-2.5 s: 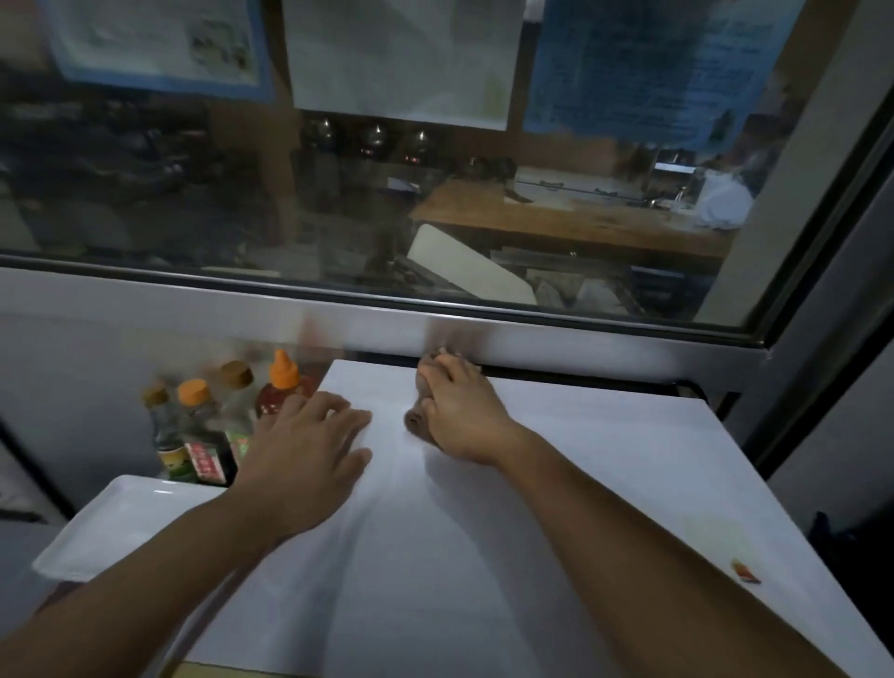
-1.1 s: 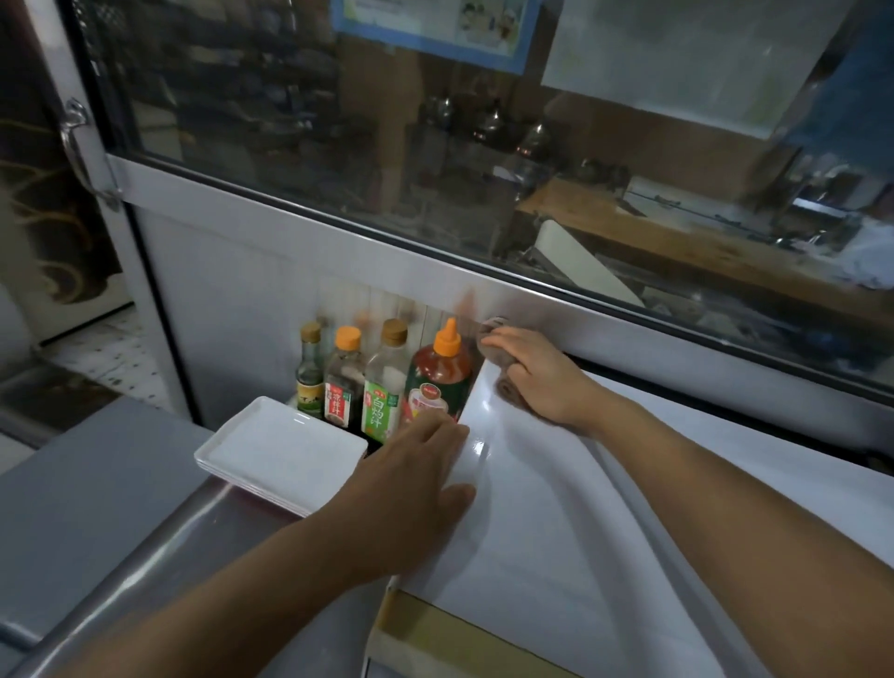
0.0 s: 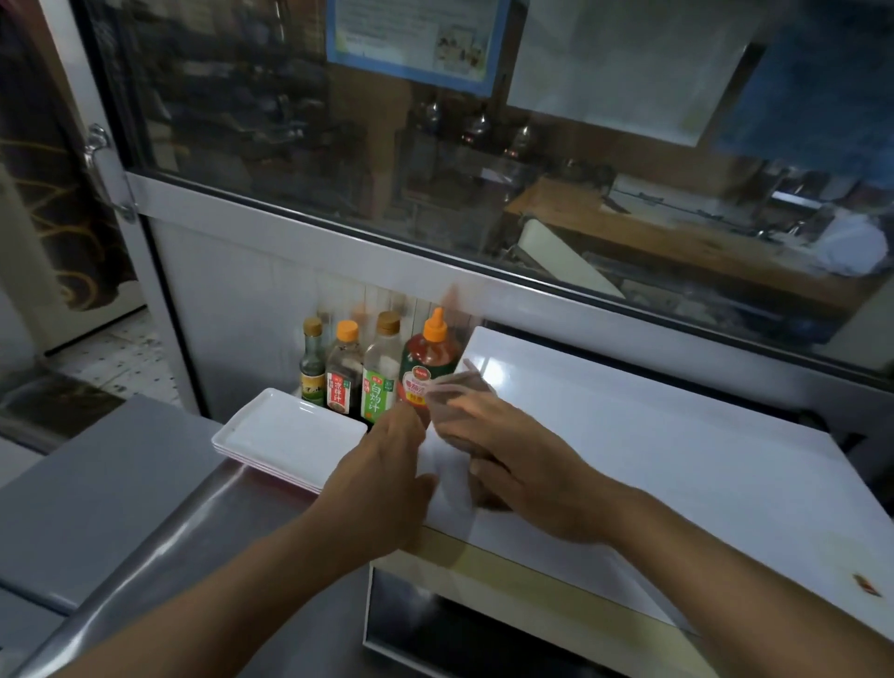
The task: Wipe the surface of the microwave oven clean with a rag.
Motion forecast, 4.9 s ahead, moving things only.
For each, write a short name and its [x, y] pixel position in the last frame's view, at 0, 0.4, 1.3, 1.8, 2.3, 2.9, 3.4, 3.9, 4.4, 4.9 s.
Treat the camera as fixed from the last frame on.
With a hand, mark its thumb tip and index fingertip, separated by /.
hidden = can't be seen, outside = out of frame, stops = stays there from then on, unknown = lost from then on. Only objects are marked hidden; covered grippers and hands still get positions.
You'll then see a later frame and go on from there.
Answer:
grey-brown rag: [465, 419] [522, 380] [664, 425] [729, 450] [829, 490] outside outside [730, 528] [706, 494] [657, 461]
left hand: [443, 459]/[431, 430] [469, 461]/[473, 424] [513, 483]/[501, 448] [654, 526]/[632, 481] [743, 572]/[718, 520] [734, 566]/[703, 516] [726, 566]/[699, 512] [563, 526]/[558, 482] [486, 506]/[477, 458] [435, 502]/[438, 451]
right hand: [471, 443]/[434, 416] [523, 414]/[504, 374] [663, 436]/[638, 401] [736, 470]/[702, 434] [828, 504]/[795, 463] outside/[893, 543] outside [676, 564]/[681, 524] [663, 508]/[676, 450] [640, 476]/[635, 443]

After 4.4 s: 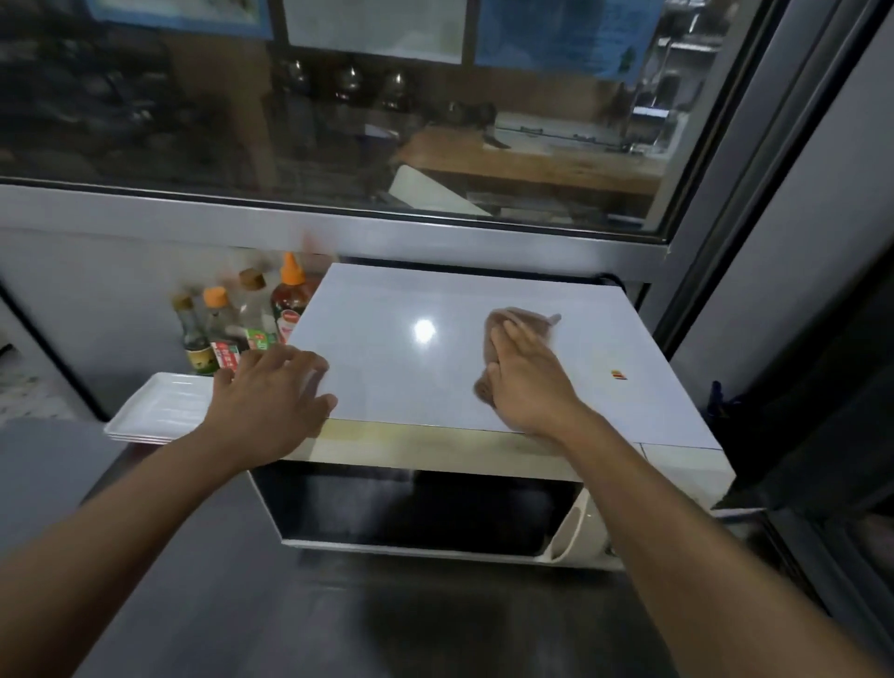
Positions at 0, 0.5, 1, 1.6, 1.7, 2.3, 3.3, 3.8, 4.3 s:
grey-brown rag: [508, 343] [476, 330] [371, 333] [302, 308] [303, 307] [243, 401] [476, 414] [459, 404] [688, 445]
left hand: [333, 391]/[326, 360] [288, 398]/[290, 361] [278, 404]/[273, 368] [279, 407]/[261, 377] [272, 408]/[254, 382] [203, 438]/[209, 406] [349, 438]/[370, 401] [361, 429]/[380, 405] [512, 444]/[529, 416]
right hand: [478, 360]/[487, 317] [463, 344]/[463, 322] [361, 338]/[350, 305] [293, 319]/[289, 320] [295, 315]/[300, 324] [250, 452]/[227, 414] [466, 457]/[473, 406] [432, 451]/[449, 404] [680, 468]/[694, 422]

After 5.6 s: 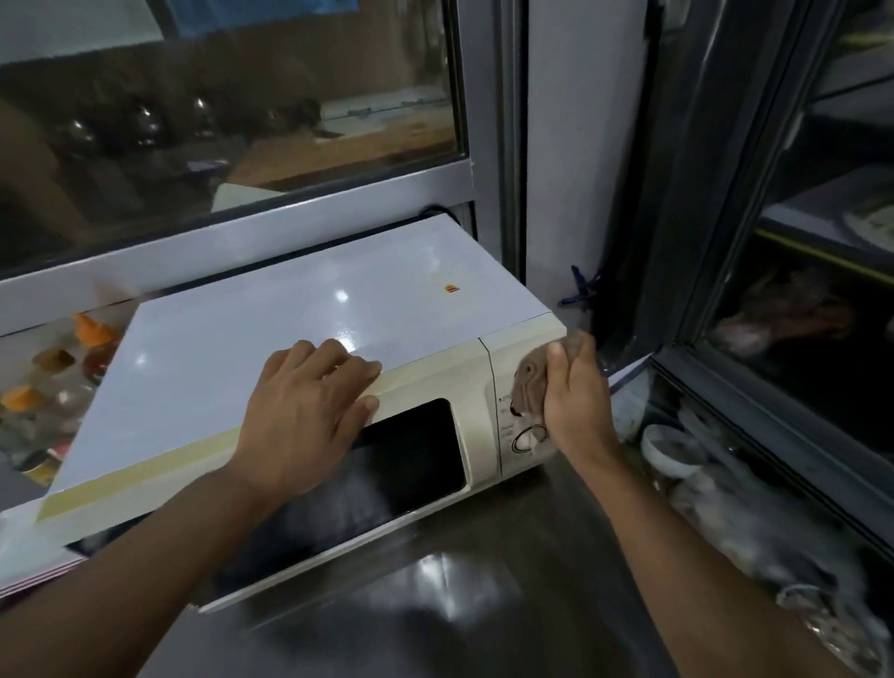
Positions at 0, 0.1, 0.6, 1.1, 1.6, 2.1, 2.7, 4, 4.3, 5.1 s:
grey-brown rag: [542, 375] [537, 349] [469, 390] [544, 367] [541, 377] [564, 385] [539, 429] [524, 385] [525, 381] [492, 456]
left hand: [369, 392]/[366, 379] [366, 394]/[363, 380] [371, 395]/[371, 368] [373, 395]/[376, 368] [375, 394]/[376, 366] [377, 396]/[377, 364] stops
right hand: [554, 336]/[554, 328] [548, 322]/[556, 303] [427, 429]/[469, 377] [557, 355]/[564, 331] [542, 365]/[572, 359] [570, 362]/[587, 371] [511, 429]/[530, 434] [500, 406]/[510, 406] [507, 400]/[519, 393] [500, 471]/[507, 420]

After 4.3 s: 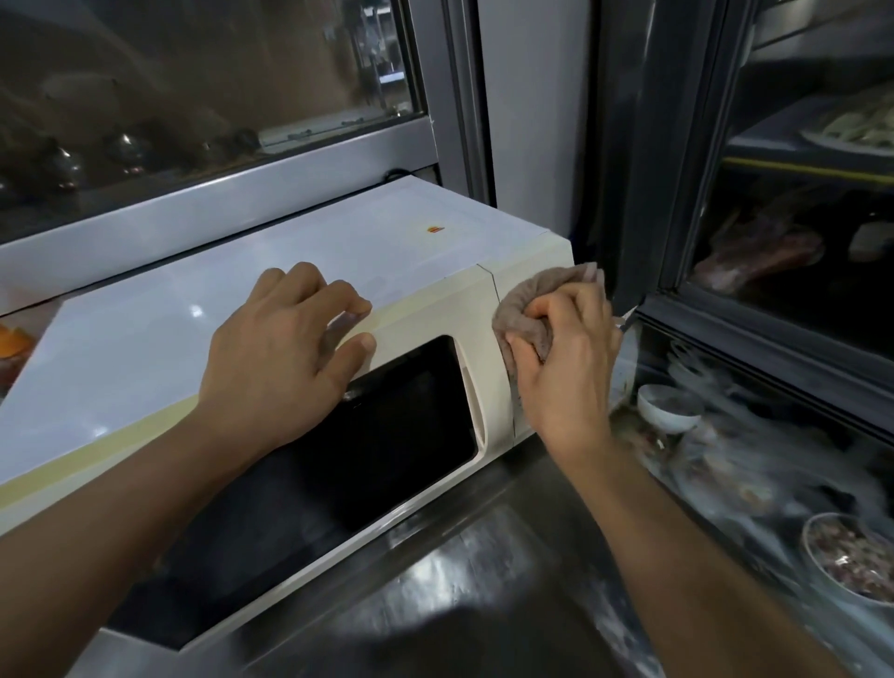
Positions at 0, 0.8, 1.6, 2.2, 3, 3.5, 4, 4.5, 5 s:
grey-brown rag: [534, 310] [508, 403] [523, 400] [589, 388] [571, 384] [512, 448] [518, 377] [522, 446] [579, 338]
right hand: [516, 336]/[529, 325] [521, 417]/[519, 359] [540, 396]/[538, 357] [591, 386]/[607, 363] [563, 362]/[579, 368] [509, 452]/[530, 417] [521, 402]/[524, 346] [533, 446]/[540, 427] [576, 335]/[575, 312]

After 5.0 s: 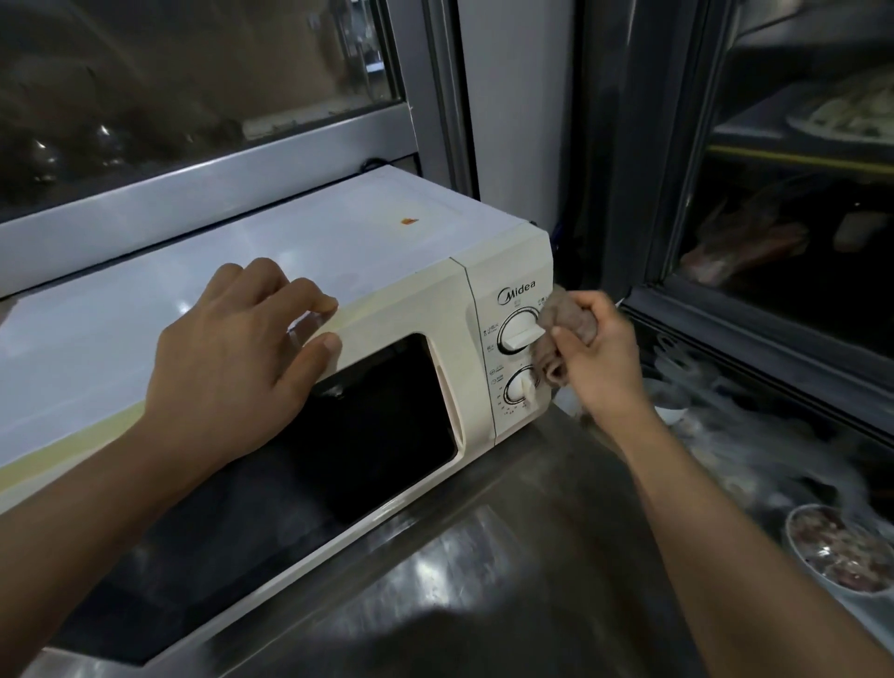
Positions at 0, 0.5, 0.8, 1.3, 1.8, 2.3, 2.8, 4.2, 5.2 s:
grey-brown rag: [560, 331] [529, 253] [430, 300] [467, 401] [467, 403] [495, 453] [488, 453] [373, 531] [392, 521]
left hand: [330, 323]/[327, 298] [326, 328]/[322, 307] [330, 330]/[322, 307] [327, 326]/[321, 299] [324, 324]/[317, 308] [319, 325]/[314, 300] [318, 325]/[311, 302] [66, 449]/[92, 402] outside
right hand: [558, 329]/[556, 305] [519, 266]/[519, 236] [413, 320]/[417, 278] [450, 414]/[477, 383] [461, 420]/[479, 393] [506, 445]/[515, 433] [486, 449]/[498, 436] [385, 515]/[391, 519] [397, 504]/[410, 499]

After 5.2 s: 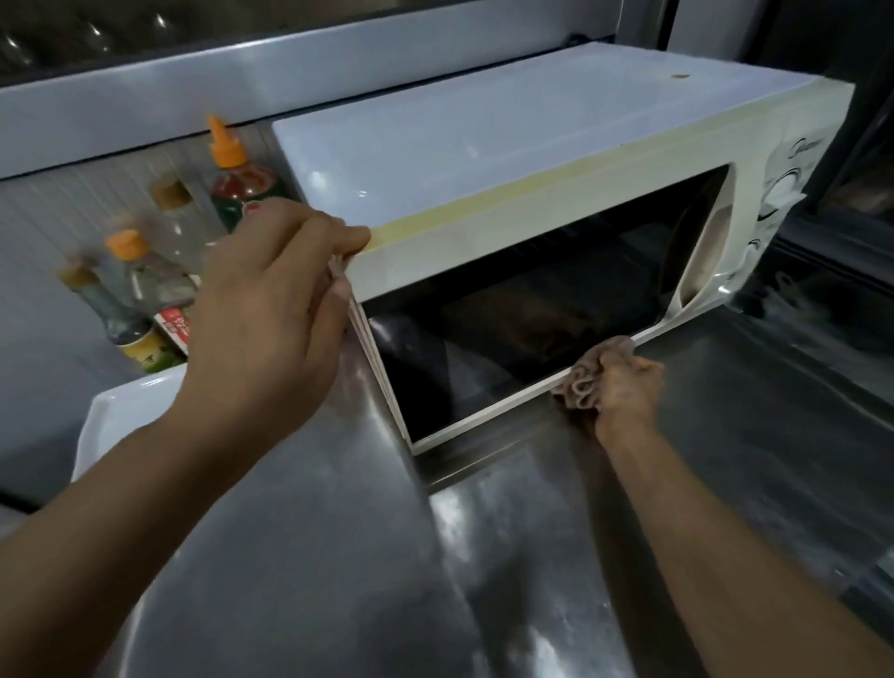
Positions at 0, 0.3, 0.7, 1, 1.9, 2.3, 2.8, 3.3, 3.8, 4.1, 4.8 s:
grey-brown rag: [592, 375] [487, 429] [415, 459] [430, 458] [391, 332] [410, 439] [439, 317] [663, 226] [634, 322] [616, 348] [583, 280]
left hand: [333, 277]/[347, 237] [333, 278]/[355, 231] [295, 279]/[356, 217] [293, 277]/[359, 219] [290, 288]/[364, 220] [312, 283]/[365, 216] [391, 235]/[400, 211] [402, 222]/[406, 216] [394, 231]/[403, 216] stops
right hand: [603, 358]/[610, 357] [494, 419]/[510, 416] [421, 456]/[416, 443] [424, 458]/[438, 448] [377, 361]/[400, 331] [416, 430]/[403, 420] [441, 320]/[457, 274] [675, 237]/[696, 187] [633, 336]/[662, 288] [625, 348]/[651, 314] [581, 296]/[591, 254]

